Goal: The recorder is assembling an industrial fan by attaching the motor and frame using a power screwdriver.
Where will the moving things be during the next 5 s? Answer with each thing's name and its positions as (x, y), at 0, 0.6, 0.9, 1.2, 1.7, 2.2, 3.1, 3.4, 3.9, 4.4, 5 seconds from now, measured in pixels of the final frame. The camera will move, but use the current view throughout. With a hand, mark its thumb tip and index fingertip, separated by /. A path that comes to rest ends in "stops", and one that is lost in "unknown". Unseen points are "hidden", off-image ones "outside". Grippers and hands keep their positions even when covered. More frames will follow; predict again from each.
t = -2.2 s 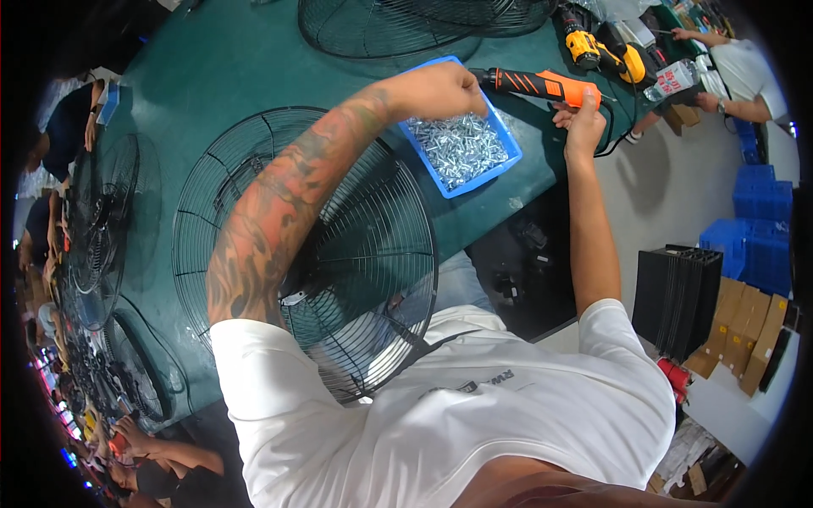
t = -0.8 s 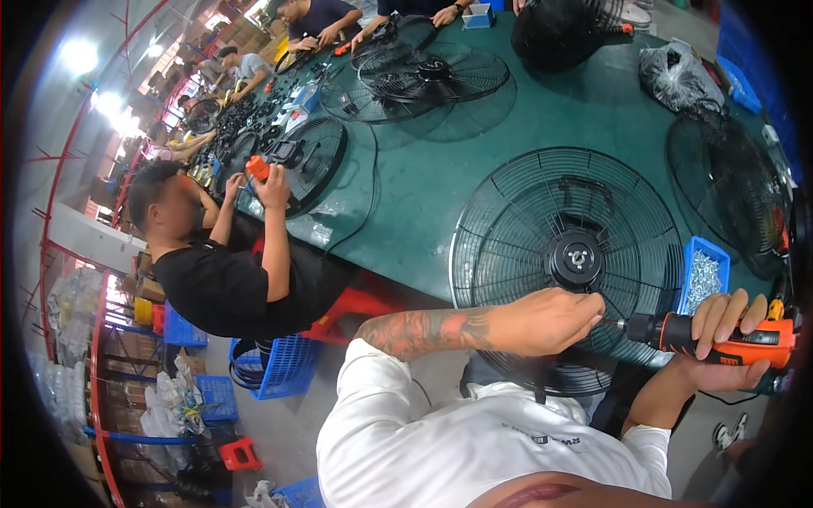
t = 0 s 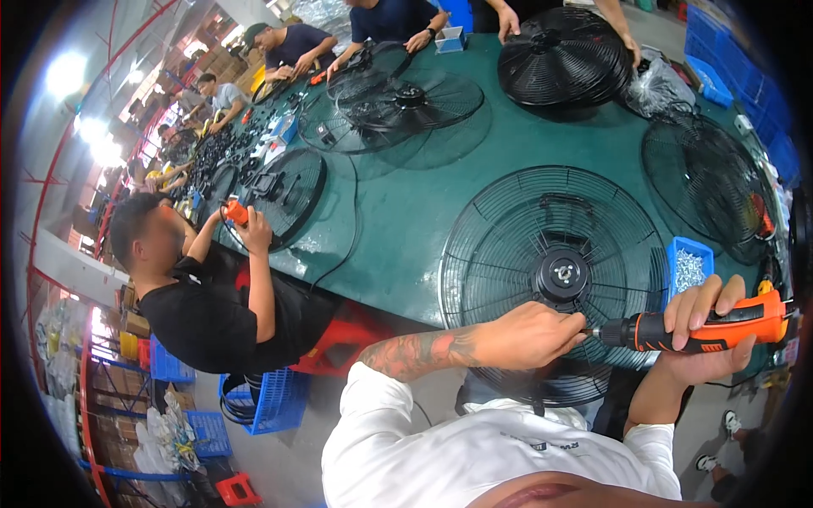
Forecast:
orange and black power screwdriver: (696, 328) (683, 306) (676, 278) (675, 213) (650, 204) (639, 211) (615, 198) (619, 201) (672, 232) (711, 279) (678, 281)
black wire fan grille with motor: (561, 276) (561, 276) (561, 276) (561, 276) (556, 291) (549, 294) (567, 292) (567, 288) (559, 273) stops
small silver screw: (586, 331) (571, 305) (560, 289) (583, 231) (593, 226) (608, 227) hidden hidden hidden hidden hidden
left hand: (581, 345)/(569, 335) (559, 333)/(560, 320) (516, 294)/(499, 251) (437, 250)/(426, 230) (447, 263)/(446, 232) (447, 261)/(443, 231) (449, 259)/(451, 228) (446, 245)/(449, 234) (481, 216)/(496, 208) (597, 302)/(606, 308) (578, 314)/(569, 307)
right hand: (752, 343)/(722, 305) (722, 340)/(680, 292) (735, 298)/(687, 244) (739, 210)/(689, 160) (681, 162)/(645, 157) (654, 184)/(630, 168) (638, 210)/(600, 193) (625, 205)/(604, 192) (708, 230)/(677, 197) (752, 290)/(726, 247) (727, 291)/(693, 244)

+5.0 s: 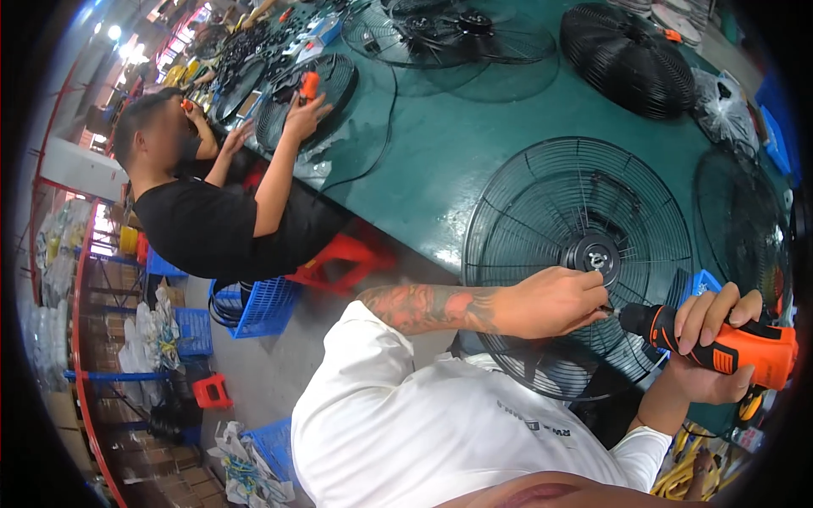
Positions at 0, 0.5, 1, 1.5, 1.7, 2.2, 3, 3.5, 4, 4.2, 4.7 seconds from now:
orange and black power screwdriver: (711, 343) (687, 216) (640, 183) (627, 187) (628, 192) (639, 182) (684, 346) (661, 351) (642, 271) (630, 252) (617, 261)
small silver screw: (606, 309) (600, 228) (585, 232) stops
small silver screw: hidden hidden hidden hidden hidden (425, 196) (564, 317) (564, 319) (570, 279) (568, 268) hidden
left hand: (601, 316)/(595, 305) (497, 187)/(481, 159) (491, 200)/(494, 188) (490, 199)/(495, 186) (489, 201)/(494, 187) (446, 189)/(456, 167) (576, 323)/(577, 317) (570, 328)/(569, 317) (470, 199)/(481, 173) (436, 198)/(444, 181) (429, 188)/(435, 181)
right hand: (745, 382)/(737, 315) (742, 233)/(700, 166) (657, 169)/(638, 156) (659, 191)/(626, 170) (657, 203)/(620, 179) (676, 165)/(628, 150) (755, 395)/(732, 333) (723, 430)/(704, 358) (689, 285)/(648, 228) (654, 263)/(632, 218) (567, 271)/(576, 241)

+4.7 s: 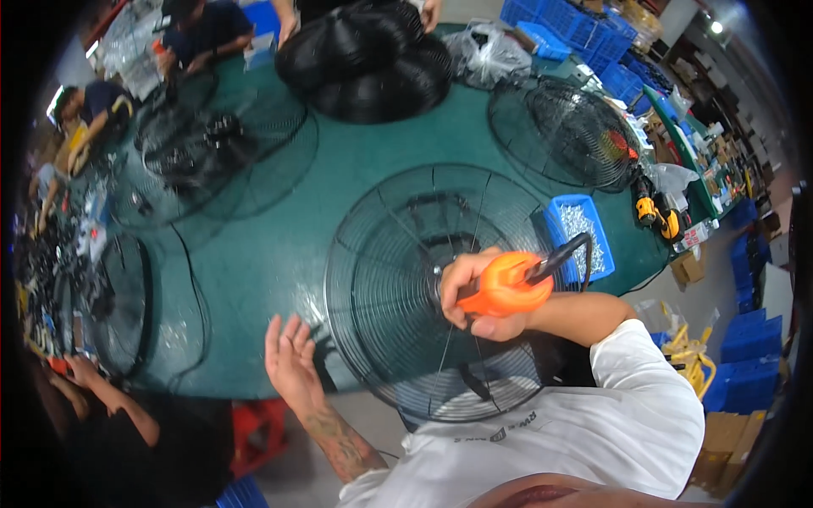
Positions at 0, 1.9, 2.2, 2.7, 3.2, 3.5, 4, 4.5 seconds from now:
orange and black power screwdriver: (498, 287) (656, 265) (630, 289) (573, 251) (553, 267) (556, 266) (565, 210) (544, 194)
black wire fan grille with motor: (445, 282) (445, 282) (445, 282) (458, 285) (466, 289) (463, 286) (445, 286) (420, 295)
left hand: (278, 334)/(277, 320) (492, 350)/(486, 347) (497, 360)/(487, 336) (323, 310)/(309, 299) (331, 309)/(332, 296) (332, 307)/(333, 294) (330, 294)/(319, 277) (326, 295)/(317, 278)
right hand: (463, 333)/(448, 300) (654, 278)/(623, 267) (677, 290)/(620, 269) (590, 251)/(548, 235) (585, 301)/(530, 267) (580, 302)/(523, 268) (570, 200)/(542, 173) (528, 207)/(521, 210)

